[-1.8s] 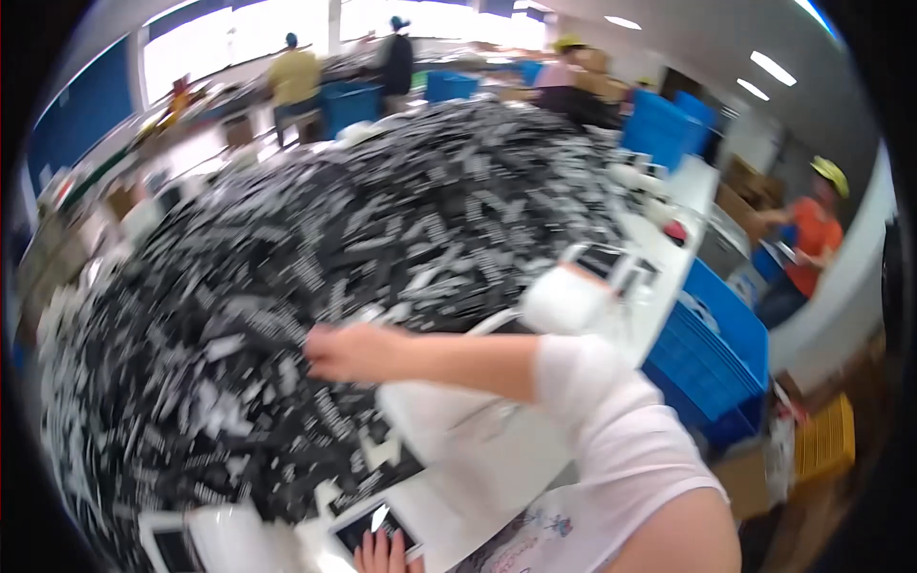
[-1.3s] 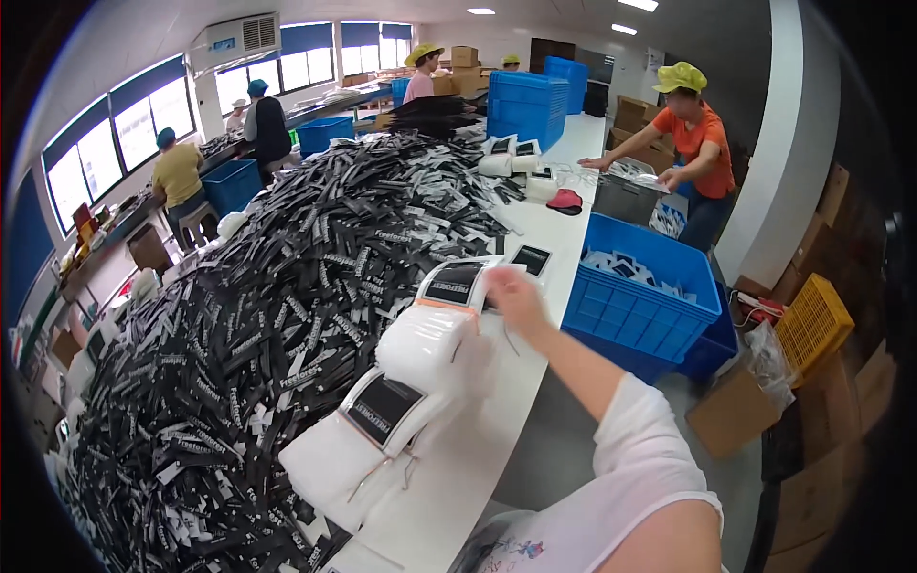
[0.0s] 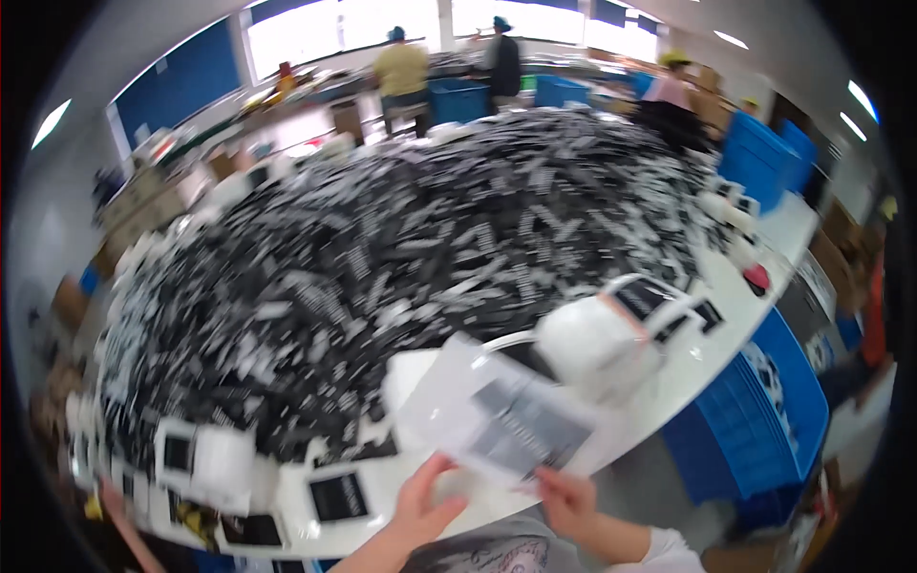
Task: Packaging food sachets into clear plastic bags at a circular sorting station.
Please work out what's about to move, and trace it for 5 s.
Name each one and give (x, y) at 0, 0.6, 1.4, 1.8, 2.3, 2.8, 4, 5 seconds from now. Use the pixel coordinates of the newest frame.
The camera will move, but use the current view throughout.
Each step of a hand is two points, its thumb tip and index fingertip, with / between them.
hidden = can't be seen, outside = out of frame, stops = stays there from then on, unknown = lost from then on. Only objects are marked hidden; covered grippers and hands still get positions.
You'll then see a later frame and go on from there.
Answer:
clear plastic bag with black label: (509, 417) (408, 524) (397, 555) (418, 563) (359, 560) (354, 544) (396, 533) (366, 561)
small bunch of black and white sachets: hidden hidden hidden hidden hidden (276, 374) (394, 527) (372, 532)
left hand: (463, 492)/(458, 462) (384, 556)/(330, 509) (420, 569)/(365, 515) (424, 572)/(383, 522) (365, 569)/(308, 531) (353, 550)/(287, 518) (407, 543)/(326, 493) (335, 554)/(337, 548)
right hand: (542, 489)/(532, 471) (374, 530)/(383, 525) (400, 559)/(402, 550) (401, 562)/(411, 558) (315, 440)/(311, 426) (270, 389)/(270, 381) (379, 534)/(371, 520) (350, 537)/(354, 527)

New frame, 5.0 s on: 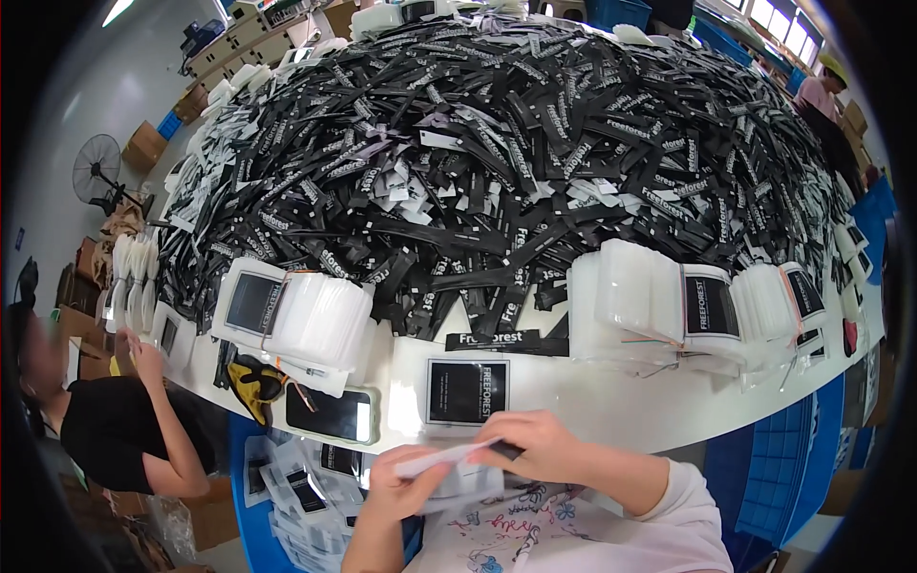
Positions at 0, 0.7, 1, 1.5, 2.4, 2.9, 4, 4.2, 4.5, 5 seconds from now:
clear plastic bag with black label: (479, 393) (479, 393) (477, 398) (509, 421) (475, 477) (496, 463) (500, 469) (499, 469) (507, 469) (482, 496)
small bunch of black and white sachets: (506, 450) (438, 208) (673, 345) (618, 411) (560, 474) (564, 473) (526, 489) hidden hidden hidden
left hand: (441, 467)/(445, 460) (511, 448)/(511, 408) (487, 439)/(495, 410) (520, 463)/(534, 452) (528, 499)/(540, 444) (541, 489)/(504, 416) (540, 494)/(522, 430) (519, 487)/(482, 401) (521, 482)/(495, 405) (492, 486)/(507, 464)
right hand: (476, 453)/(483, 440) (425, 213)/(422, 203) (650, 330)/(666, 308) (584, 421)/(593, 423) (536, 497)/(548, 479) (559, 464)/(527, 445) (534, 485)/(527, 468) (534, 484)/(532, 470) (543, 478)/(535, 467) (525, 475)/(520, 466)

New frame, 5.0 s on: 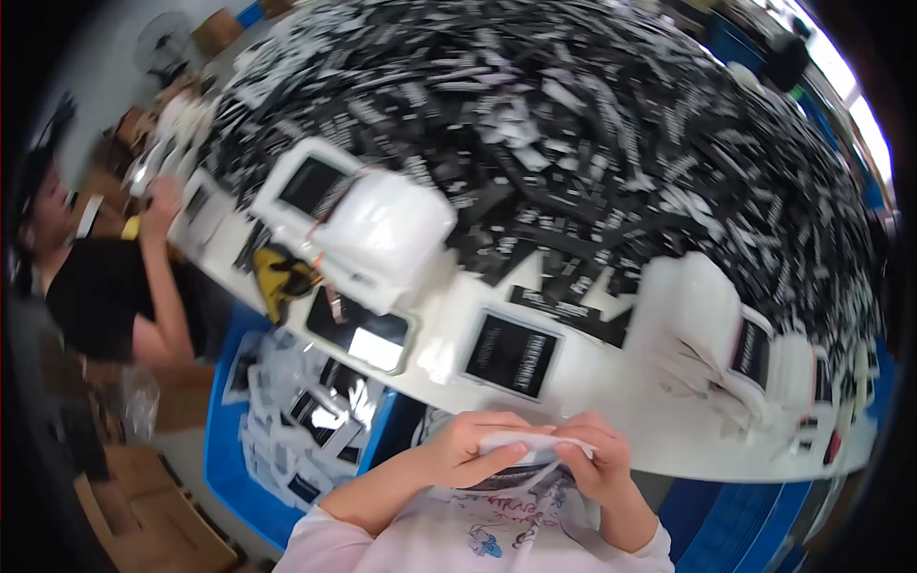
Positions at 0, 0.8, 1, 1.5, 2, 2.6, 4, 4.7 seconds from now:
clear plastic bag with black label: (513, 461) (333, 396) hidden hidden hidden hidden hidden hidden
clear plastic bag with black label: (520, 357) (520, 357) (520, 357) (520, 357) (529, 365) (548, 384) (538, 423) (553, 429)
small bunch of black and white sachets: hidden hidden (557, 261) (554, 161) (710, 286) (649, 419) (672, 451) hidden
left hand: (521, 454)/(545, 435) (344, 394)/(332, 381) (314, 445)/(299, 433) (413, 408)/(421, 398) (526, 414)/(543, 390) (540, 434)/(548, 432) (543, 447)/(556, 387) (560, 466)/(580, 394)
right hand: (551, 452)/(552, 441) (600, 355)/(589, 342) (569, 260)/(565, 242) (547, 164)/(569, 173) (719, 263)/(724, 267) (621, 419)/(621, 422) (629, 448)/(622, 436) (570, 455)/(584, 439)

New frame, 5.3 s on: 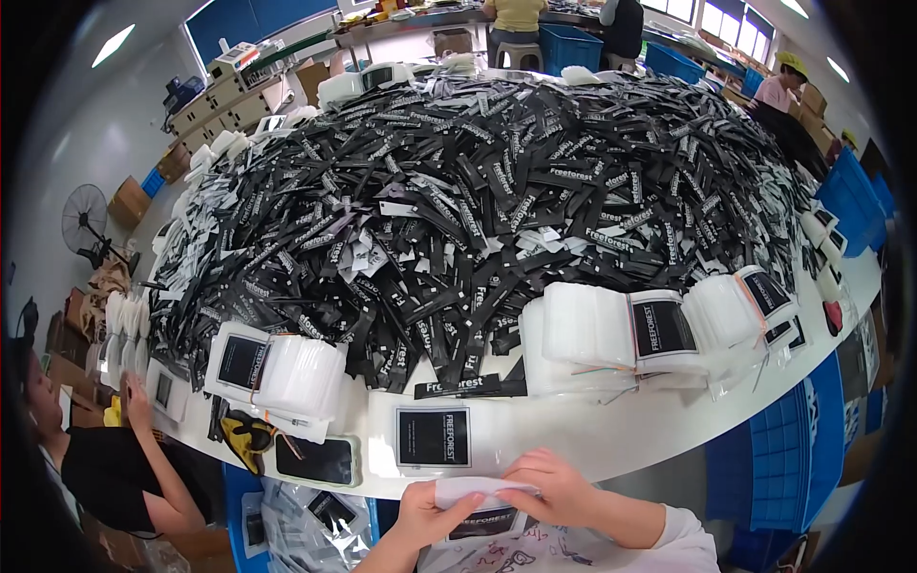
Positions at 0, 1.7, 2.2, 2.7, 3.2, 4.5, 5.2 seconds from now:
handful of white sachets: hidden (463, 89) (463, 89) (509, 103) (499, 121) (448, 203) (448, 203)
handful of white sachets: hidden hidden hidden hidden hidden (434, 119) (489, 143)
left hand: (480, 505)/(480, 488) (154, 391)/(149, 386) (167, 297)/(170, 295) (189, 379)/(188, 377) (332, 557)/(324, 552) (143, 409)/(140, 409) (272, 368)/(263, 375)
right hand: (501, 500)/(502, 489) (503, 164)/(513, 153) (504, 90)/(515, 91) (516, 93)/(519, 91) (497, 110)/(511, 125) (434, 157)/(449, 142) (464, 141)/(483, 144)

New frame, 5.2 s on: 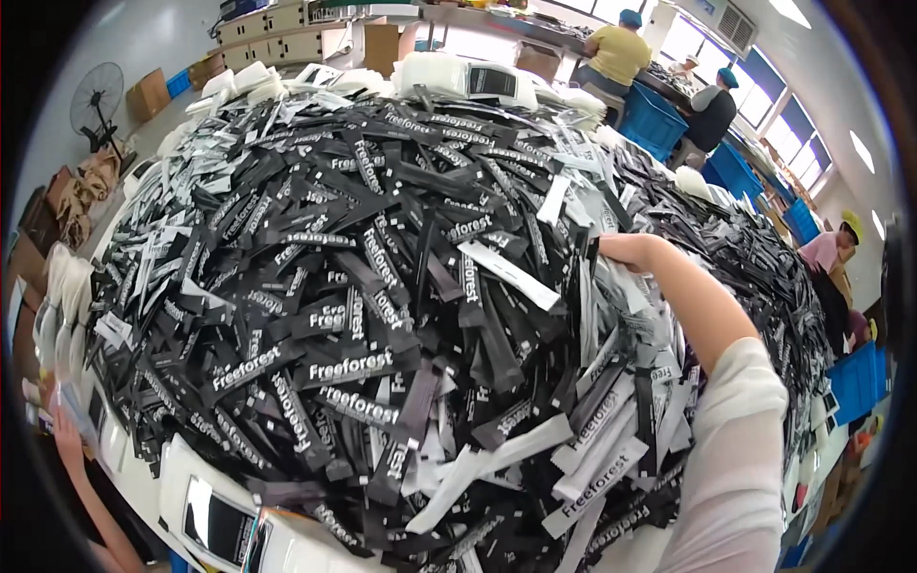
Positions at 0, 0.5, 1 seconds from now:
handful of white sachets: (609, 265) (513, 432) outside
left hand: (236, 484)/(219, 471) outside outside
right hand: (577, 244)/(587, 245) (547, 469)/(529, 397) unknown

